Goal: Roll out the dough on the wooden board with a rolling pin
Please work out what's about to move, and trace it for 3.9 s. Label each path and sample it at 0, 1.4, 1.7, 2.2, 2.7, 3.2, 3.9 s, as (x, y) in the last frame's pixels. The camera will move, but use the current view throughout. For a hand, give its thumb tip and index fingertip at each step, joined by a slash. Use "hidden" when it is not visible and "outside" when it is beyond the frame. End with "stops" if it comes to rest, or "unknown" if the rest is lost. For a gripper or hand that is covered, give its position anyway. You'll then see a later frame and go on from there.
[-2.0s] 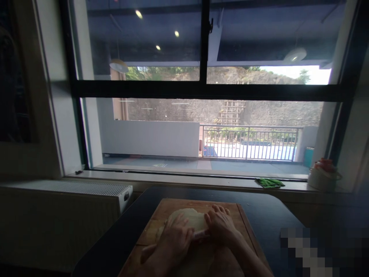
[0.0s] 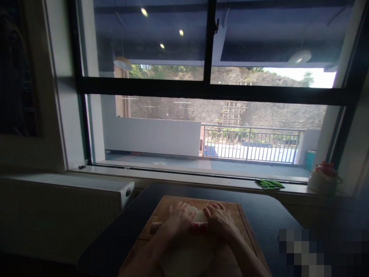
wooden rolling pin with red and white label: (193, 227) (192, 245) (193, 234) (193, 236) (193, 231) (193, 245) (198, 232)
left hand: (194, 212)/(192, 208) (195, 238)/(193, 223) (195, 220)/(193, 213) (195, 230)/(195, 219) (195, 218)/(194, 210) (190, 238)/(192, 227) (200, 215)/(199, 209)
right hand: (206, 211)/(206, 214) (211, 237)/(211, 225) (211, 219)/(209, 218) (213, 226)/(212, 221) (212, 219)/(212, 215) (212, 259)/(210, 240) (217, 238)/(215, 229)

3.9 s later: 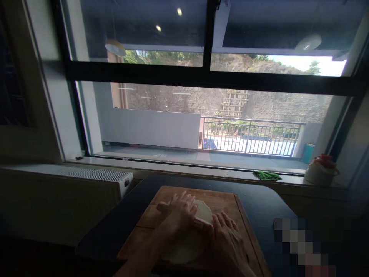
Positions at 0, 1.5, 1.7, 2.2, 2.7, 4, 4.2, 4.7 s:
wooden rolling pin with red and white label: (195, 220) (202, 218) (202, 219) (186, 208) (183, 219) (183, 203) (184, 210) (182, 207)
left hand: (196, 204)/(196, 198) (204, 194)/(201, 189) (202, 193)/(201, 191) (175, 200)/(175, 197) (174, 223)/(174, 207) (174, 192)/(174, 191) (173, 205)/(174, 200) (177, 207)/(175, 195)
right hand: (213, 225)/(211, 217) (223, 232)/(217, 227) (221, 238)/(216, 228) (200, 197)/(201, 200) (201, 218)/(204, 203) (191, 186)/(193, 191) (193, 199)/(194, 200) (190, 194)/(192, 195)

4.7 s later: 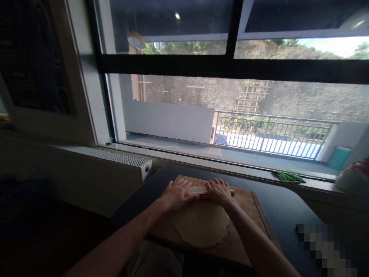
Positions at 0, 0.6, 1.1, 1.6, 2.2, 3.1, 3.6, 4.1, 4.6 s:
wooden rolling pin with red and white label: (199, 196) (201, 203) (199, 190) (192, 191) (195, 198) (182, 194) (189, 202) (181, 195) (198, 203)
left hand: (195, 195)/(192, 185) (190, 208)/(192, 195) (192, 181)/(190, 180) (184, 190)/(184, 185) (189, 203)/(187, 190) (171, 202)/(172, 194) (179, 213)/(179, 203) (170, 203)/(172, 195) (181, 207)/(182, 195)
right hand: (208, 186)/(208, 187) (206, 204)/(206, 194) (201, 180)/(202, 183) (195, 179)/(194, 182) (199, 194)/(195, 187) (177, 178)/(177, 178) (191, 196)/(189, 189) (179, 172)/(180, 170) (219, 210)/(213, 193)

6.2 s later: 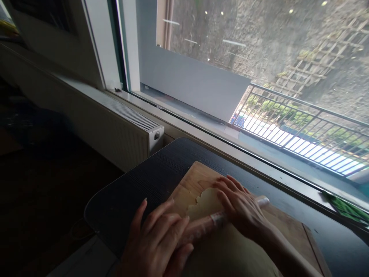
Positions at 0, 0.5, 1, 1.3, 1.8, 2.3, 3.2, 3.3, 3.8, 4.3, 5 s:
wooden rolling pin with red and white label: (215, 221) (208, 216) (202, 204) (205, 220) (206, 206) (237, 255) (246, 254) (245, 236) (242, 217) (242, 215) (246, 274)
left hand: (186, 243)/(192, 222) (181, 242)/(186, 220) (176, 230)/(178, 211) (178, 253)/(183, 226) (186, 227)/(192, 210) (229, 234)/(232, 222) (232, 239)/(233, 214) (238, 214)/(235, 197) (239, 195)/(233, 193) (237, 193)/(235, 188) (212, 265)/(231, 239)
right hand: (221, 194)/(214, 186) (199, 178)/(197, 170) (188, 166)/(191, 160) (195, 177)/(196, 164) (197, 164)/(200, 155) (267, 259)/(252, 250) outside/(273, 253) (281, 250)/(269, 238) (276, 221)/(266, 218) (275, 219)/(265, 219) outside

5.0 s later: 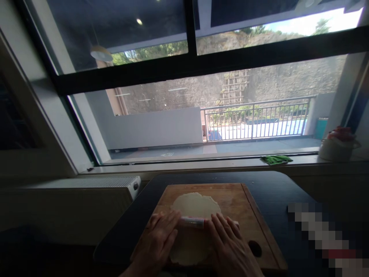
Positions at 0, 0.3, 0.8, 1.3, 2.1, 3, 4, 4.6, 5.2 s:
wooden rolling pin with red and white label: (194, 223) (196, 205) (221, 192) (225, 192) (218, 193) (197, 209) (197, 202) (197, 201) (195, 191)
flat round sheet of dough: (194, 227) (194, 227) (194, 228) (195, 226) (199, 217) (195, 215) stops
left hand: (176, 230)/(184, 212) (188, 195)/(190, 192) (175, 193)/(171, 201) (188, 199)/(184, 199) (183, 189)/(181, 190) (191, 211)/(191, 196) (191, 200)/(191, 190) (191, 199)/(190, 193) (192, 180)/(190, 179)
right hand: (210, 242)/(207, 218) (204, 199)/(206, 196) (227, 200)/(226, 198) (231, 199)/(228, 193) (227, 202)/(226, 200) (211, 208)/(212, 193) (207, 197)/(210, 190) (208, 198)/(210, 191) (203, 179)/(206, 181)

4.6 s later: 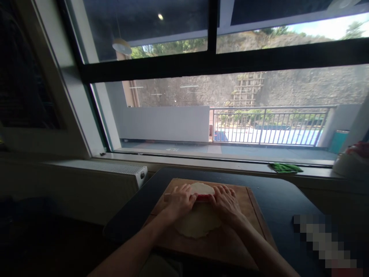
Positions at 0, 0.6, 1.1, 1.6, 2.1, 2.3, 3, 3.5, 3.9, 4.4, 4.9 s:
wooden rolling pin with red and white label: (200, 198) (199, 188) (201, 202) (200, 190) (200, 195) (200, 187) (199, 193) (199, 190) (199, 187) (199, 185) (198, 208)
left hand: (195, 195)/(194, 189) (197, 177)/(194, 176) (196, 205)/(196, 192) (196, 181)/(194, 180) (198, 194)/(194, 184) (195, 176)/(192, 174) (195, 190)/(193, 181) (194, 180)/(193, 176) (194, 179)/(193, 176) (194, 176)/(191, 177) (179, 228)/(184, 208)
right hand: (212, 196)/(213, 190) (208, 178)/(210, 180) (212, 207)/(216, 192) (208, 182)/(210, 184) (209, 189)/(211, 188) (206, 177)/(209, 180) (207, 188)/(210, 187) (204, 180)/(205, 183) (203, 180)/(205, 183) (203, 177)/(206, 178) (211, 219)/(209, 204)

